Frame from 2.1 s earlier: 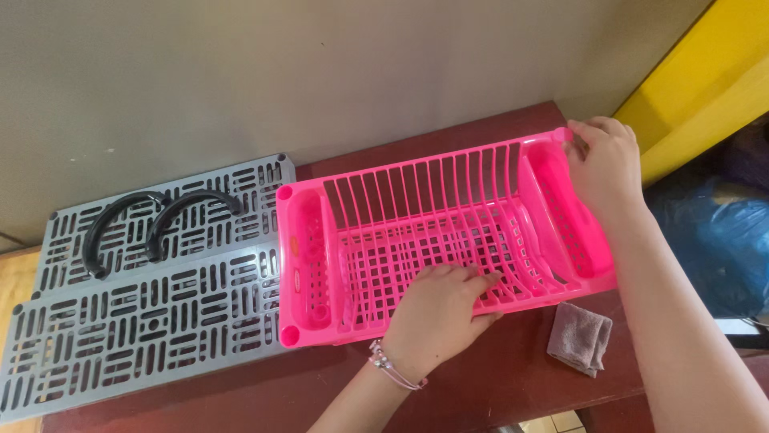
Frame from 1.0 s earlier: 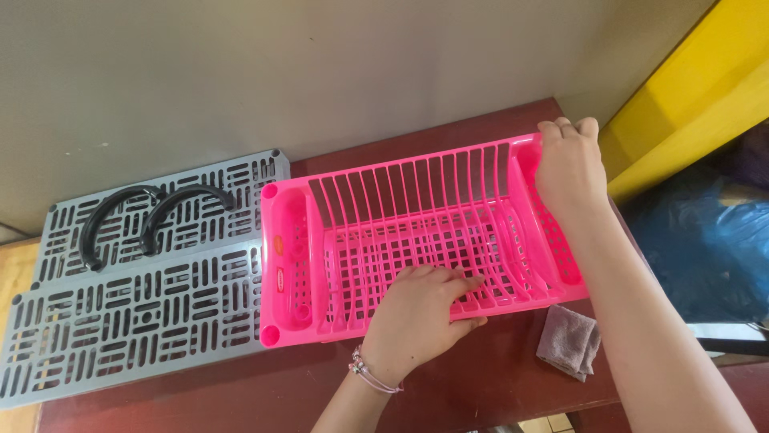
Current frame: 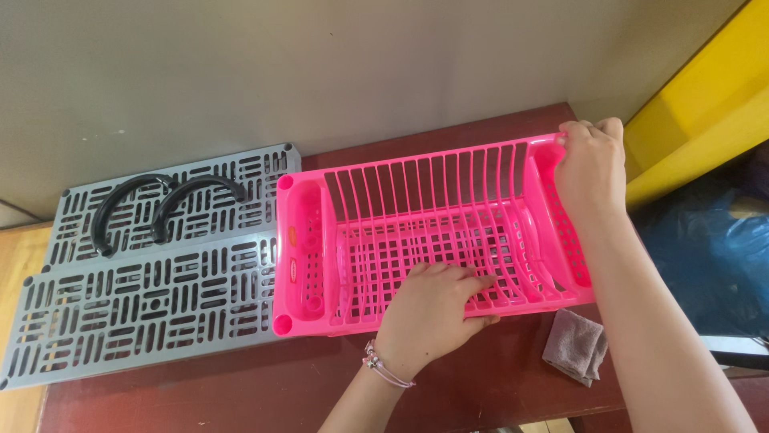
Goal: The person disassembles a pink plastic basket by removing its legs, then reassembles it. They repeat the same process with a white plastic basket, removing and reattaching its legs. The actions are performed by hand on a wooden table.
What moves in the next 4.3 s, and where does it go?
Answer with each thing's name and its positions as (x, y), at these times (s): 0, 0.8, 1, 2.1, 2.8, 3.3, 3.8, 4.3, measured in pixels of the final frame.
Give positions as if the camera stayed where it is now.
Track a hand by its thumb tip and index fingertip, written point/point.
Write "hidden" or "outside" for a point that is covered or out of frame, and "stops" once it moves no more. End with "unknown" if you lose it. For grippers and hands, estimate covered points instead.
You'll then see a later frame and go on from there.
left hand: (493, 324)/(487, 281) (498, 325)/(491, 284) (498, 328)/(492, 284) (498, 331)/(492, 288) (495, 340)/(490, 288) (498, 344)/(489, 289) (519, 349)/(490, 289) (564, 222)/(543, 207)
right hand: (572, 148)/(562, 135) (558, 154)/(563, 135) (564, 152)/(570, 143) (563, 140)/(581, 144) (573, 146)/(579, 142) (572, 144)/(579, 143) (571, 180)/(582, 136) (568, 197)/(561, 149)

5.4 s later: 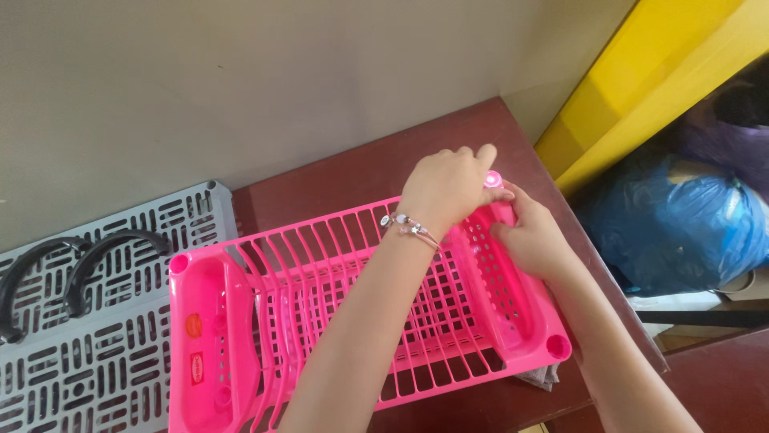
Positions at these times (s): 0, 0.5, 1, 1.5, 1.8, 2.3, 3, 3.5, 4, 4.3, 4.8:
pink slatted dish rack tray: (354, 307) (356, 306) (357, 304) (360, 307) (367, 287) (375, 296) (342, 299) (330, 313) (329, 317) (350, 279) (348, 278)
small pink cap: (491, 179) (497, 179) (483, 179) (465, 178) (348, 251) hidden hidden hidden hidden hidden hidden
left hand: (509, 194)/(481, 170) (495, 184)/(476, 178) (507, 179)/(489, 176) (480, 181)/(455, 171) (358, 265)/(344, 238) (209, 385)/(186, 344) outside/(219, 370) outside/(224, 376) outside/(233, 381) (179, 419)/(235, 385) (164, 428)/(228, 387)
right hand: (496, 227)/(494, 182) (496, 228)/(491, 191) (497, 225)/(493, 185) (496, 229)/(491, 181) (493, 218)/(485, 180) (516, 192)/(525, 184) (507, 263)/(522, 239) (280, 418)/(275, 388) (269, 424)/(272, 394) (365, 357)/(377, 338) (570, 262)/(543, 259)

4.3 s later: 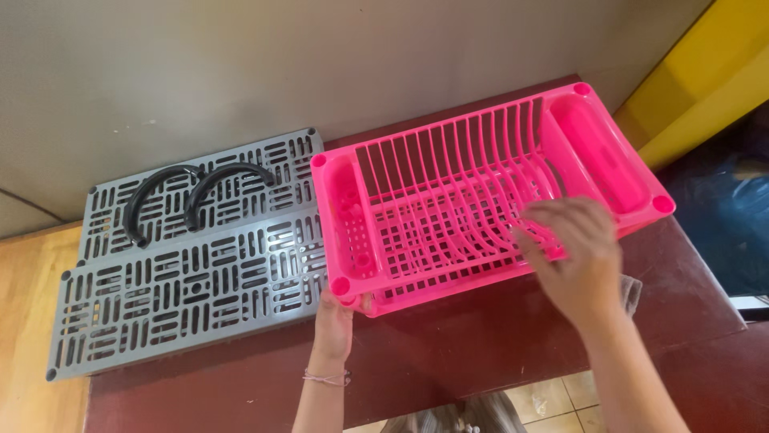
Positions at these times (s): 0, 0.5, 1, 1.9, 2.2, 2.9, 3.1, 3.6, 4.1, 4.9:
pink slatted dish rack tray: (475, 190) (471, 191) (475, 195) (476, 190) (489, 187) (483, 192) (477, 192) (477, 189) (479, 188) (473, 205)
left hand: (324, 294)/(359, 281) (312, 299)/(352, 283) (312, 308)/(348, 282) (310, 307)/(355, 309) (326, 302)/(365, 315) (320, 302)/(363, 317) (313, 301)/(358, 312) (314, 300)/(349, 311) (307, 230)/(319, 209) (297, 174)/(323, 172)
right hand: (513, 233)/(527, 215) (681, 190)/(651, 190) (692, 210)/(629, 187) (695, 204)/(630, 186) (717, 205)/(646, 178) (691, 208)/(645, 204) (680, 215)/(648, 227) (685, 209)/(640, 203) (620, 190)/(656, 159) (650, 205)/(637, 184)

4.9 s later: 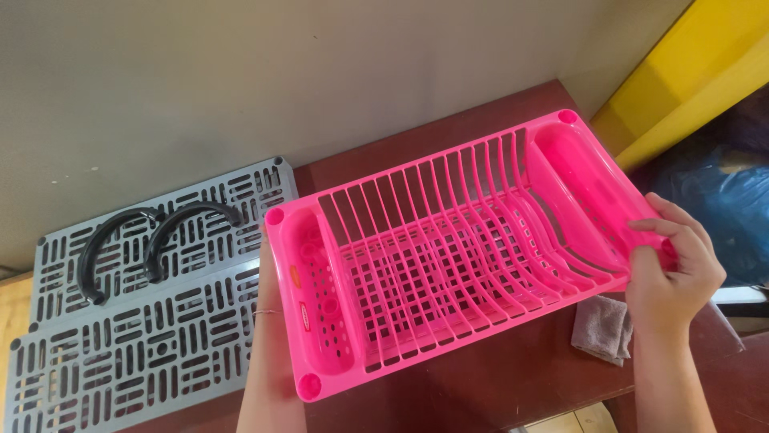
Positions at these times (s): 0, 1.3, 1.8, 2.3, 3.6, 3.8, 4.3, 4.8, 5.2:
pink slatted dish rack tray: (457, 253) (478, 256) (483, 254) (485, 261) (224, 340) (151, 363) (168, 345) (176, 345) (159, 360)
left hand: (265, 222)/(294, 215) (307, 259)/(296, 221) (305, 259)/(297, 226) (310, 290)/(306, 261) outside/(59, 418) outside outside/(49, 418) (57, 428)/(47, 411) (172, 396)/(144, 364)
right hand: (649, 251)/(635, 229) (584, 154)/(583, 123) (582, 143)/(581, 117) (593, 163)/(589, 135) (385, 329)/(363, 229) (284, 357)/(270, 255) (283, 326)/(281, 272) (292, 329)/(295, 280) (288, 382)/(273, 349)

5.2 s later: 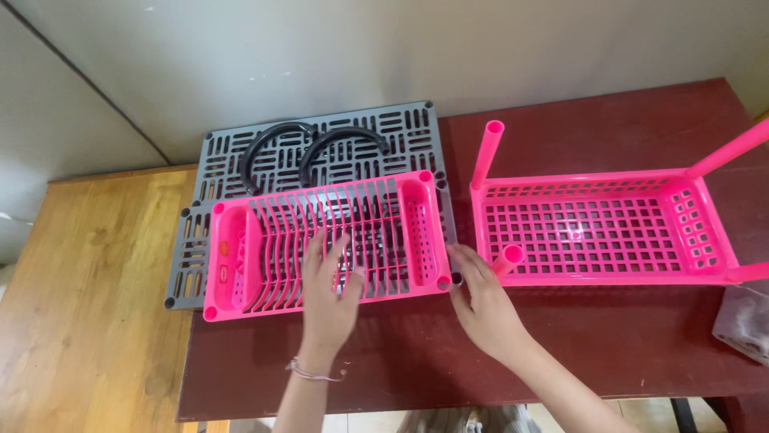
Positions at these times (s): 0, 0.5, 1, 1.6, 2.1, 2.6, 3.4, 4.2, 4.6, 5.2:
pink perforated basket: (595, 231) (586, 237) (598, 237) (583, 247) (583, 246) (585, 245) (583, 247) (582, 248) (596, 242) (595, 244)
pink tube leg: (505, 263) (490, 269) (495, 269) (492, 271) (481, 278) (482, 282) (481, 277) (493, 258) (514, 263) (579, 238)
left hand: (358, 272)/(343, 238) (495, 283)/(486, 249) (499, 278)/(498, 261) (497, 277)/(485, 261) (505, 267)/(497, 285) (506, 274)/(501, 286) (507, 270)/(498, 272) (521, 263)/(502, 256) (501, 254)/(504, 256) (557, 306)/(544, 296)
right hand: (458, 289)/(452, 255) (530, 295)/(534, 270) (563, 296)/(548, 289) (560, 297)/(547, 293) (558, 298)/(549, 295) (556, 301)/(549, 296) (556, 303)/(550, 298) (559, 303)/(550, 297) (553, 293)/(558, 254) (643, 236)/(619, 240)

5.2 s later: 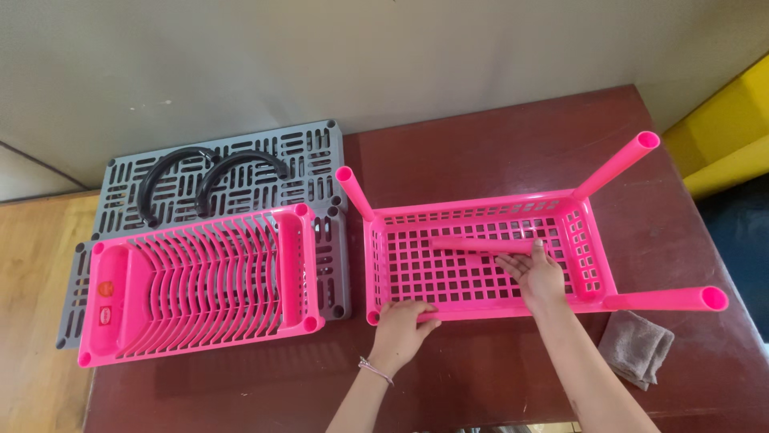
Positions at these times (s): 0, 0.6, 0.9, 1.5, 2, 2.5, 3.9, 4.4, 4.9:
pink perforated basket: (483, 256) (480, 265) (475, 265) (476, 265) (477, 265) (476, 263) (474, 256) (466, 256) (468, 250)
pink tube leg: (483, 245) (480, 220) stops
pink tube leg: (356, 194) (356, 194) (348, 198) (343, 196) (343, 194) (344, 192) (494, 227) stops
pink tube leg: (667, 300) (667, 300) (667, 300) (667, 300) (667, 300) (667, 300) (667, 300) (656, 261) (662, 268)
left hand: (440, 324)/(433, 312) (378, 242)/(327, 223) (359, 200)/(334, 171) (351, 206)/(347, 194) (352, 203)/(347, 190) (353, 188)/(330, 196) (466, 321)/(455, 303) (495, 319)/(482, 301) (491, 310)/(469, 297)
right hand: (539, 242)/(521, 246) (456, 331)/(448, 293) (468, 318)/(446, 295) (469, 316)/(447, 295) (468, 316)/(448, 296) (468, 314)/(450, 294) (538, 287)/(531, 273) (583, 288)/(598, 285) (594, 260)/(601, 253)

